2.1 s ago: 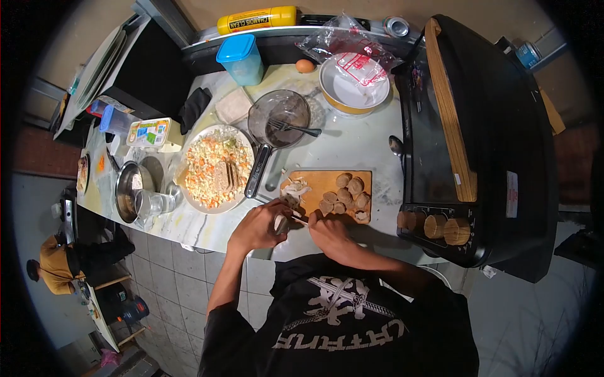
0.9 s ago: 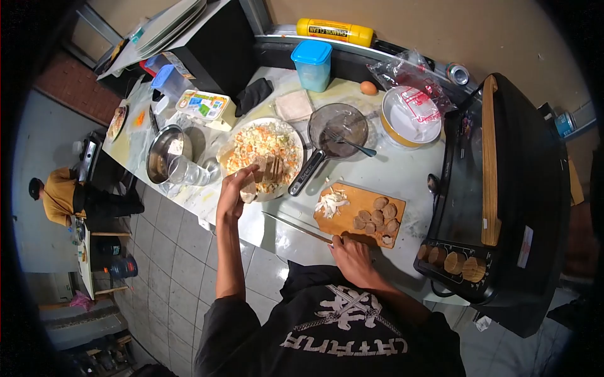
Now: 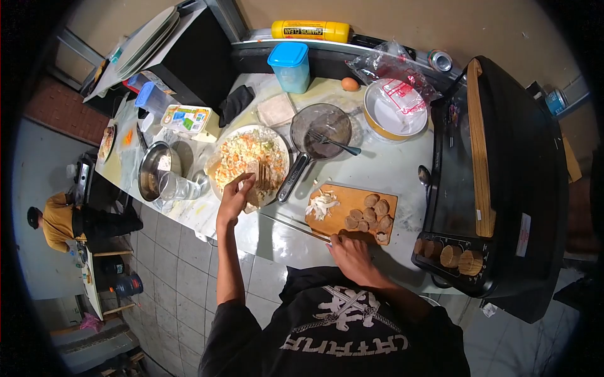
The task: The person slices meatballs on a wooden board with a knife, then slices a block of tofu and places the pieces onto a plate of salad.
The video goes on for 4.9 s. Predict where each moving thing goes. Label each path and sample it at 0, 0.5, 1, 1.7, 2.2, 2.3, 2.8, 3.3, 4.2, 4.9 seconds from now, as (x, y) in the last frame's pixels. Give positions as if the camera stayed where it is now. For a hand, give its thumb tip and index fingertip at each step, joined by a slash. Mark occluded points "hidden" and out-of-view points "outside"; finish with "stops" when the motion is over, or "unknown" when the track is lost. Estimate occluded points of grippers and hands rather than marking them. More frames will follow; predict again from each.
kitchen knife: (306, 232) (326, 231) (334, 232) (318, 228) stops
block of tofu or tempeh: (251, 197) (262, 222) (310, 229) stops
left hand: (252, 177)/(254, 177) (252, 215)/(256, 201) (311, 227)/(304, 216) (311, 229)/(302, 220) (311, 230)/(306, 218) (311, 229)/(306, 217) (310, 230)/(306, 219) (311, 229)/(311, 224) (311, 230)/(308, 220) (312, 228)/(308, 217)
right hand: (333, 248)/(336, 241) (344, 245)/(351, 239) (349, 245)/(358, 242) (341, 248)/(349, 241) (341, 246)/(350, 242) (341, 245)/(350, 243) (340, 245)/(351, 243) (339, 246)/(350, 242) (334, 243)/(343, 236) (335, 245)/(344, 239)

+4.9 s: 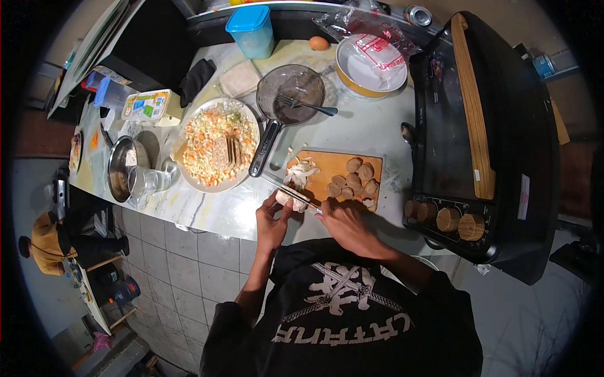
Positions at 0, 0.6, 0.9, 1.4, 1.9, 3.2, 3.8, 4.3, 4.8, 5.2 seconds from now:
kitchen knife: (302, 200) (301, 199) (300, 199) (302, 201) (303, 202) (301, 201) (302, 200) (302, 205) (288, 215) (282, 214)
block of tofu or tempeh: (292, 201) (292, 199) (292, 200) (291, 201) (291, 202) (274, 211) (281, 213) (288, 210) (219, 209) (194, 176)
thin tofu or tempeh slice: hidden hidden hidden hidden (296, 196) (296, 196) (293, 195) (296, 196) (240, 181) (214, 156)
left hand: (292, 201)/(287, 189) (292, 199)/(285, 193) (290, 198)/(286, 194) (289, 200)/(286, 195) (289, 202)/(286, 197) (264, 209)/(269, 197) (296, 217)/(296, 203) (300, 219)/(303, 201) (243, 207)/(236, 189) (200, 158)/(207, 157)
right hand: (320, 217)/(329, 209) (321, 218)/(328, 213) (325, 218)/(328, 212) (333, 219)/(330, 210) (334, 220)/(330, 212) (327, 218)/(330, 213) (332, 218)/(331, 212) (335, 223)/(330, 211) (318, 231)/(321, 220) (315, 229)/(318, 220)

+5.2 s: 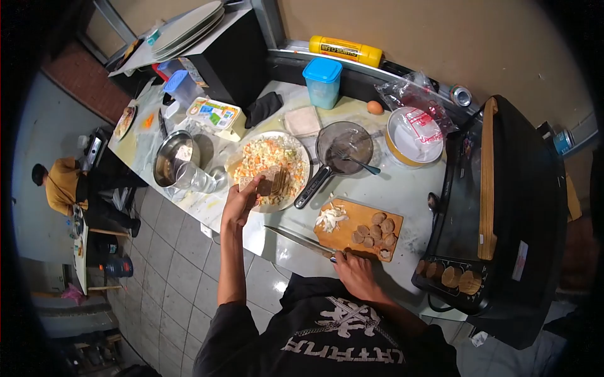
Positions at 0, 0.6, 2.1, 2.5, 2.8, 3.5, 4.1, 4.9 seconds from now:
kitchen knife: (311, 246) (315, 240) (343, 241) (346, 241) (342, 243) (337, 244) (340, 238) (330, 244)
block of tofu or tempeh: (247, 189) (258, 182) (318, 243) (328, 238) (327, 239) stops
left hand: (258, 176)/(263, 179) (269, 174)/(269, 180) (322, 241)/(317, 233) (330, 237)/(323, 229) (324, 237)/(317, 231) (319, 239)/(313, 236) stops
right hand: (336, 267)/(340, 260) (338, 260)/(345, 254) (362, 262)/(369, 258) (361, 262)/(369, 260) (355, 264)/(362, 261) (354, 264)/(360, 257) (354, 258)/(362, 252) (350, 265)/(357, 260)

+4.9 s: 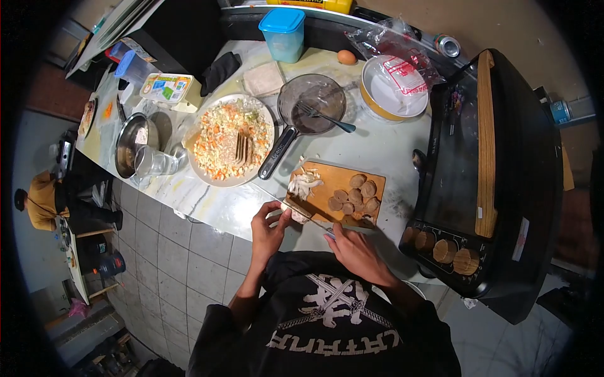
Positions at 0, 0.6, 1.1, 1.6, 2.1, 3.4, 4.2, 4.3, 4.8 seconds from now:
right hand: (329, 238)/(337, 231) (327, 237)/(338, 233) (326, 236)/(337, 234) (326, 237)/(337, 235) (324, 238)/(335, 235) (319, 232)/(329, 227) stops

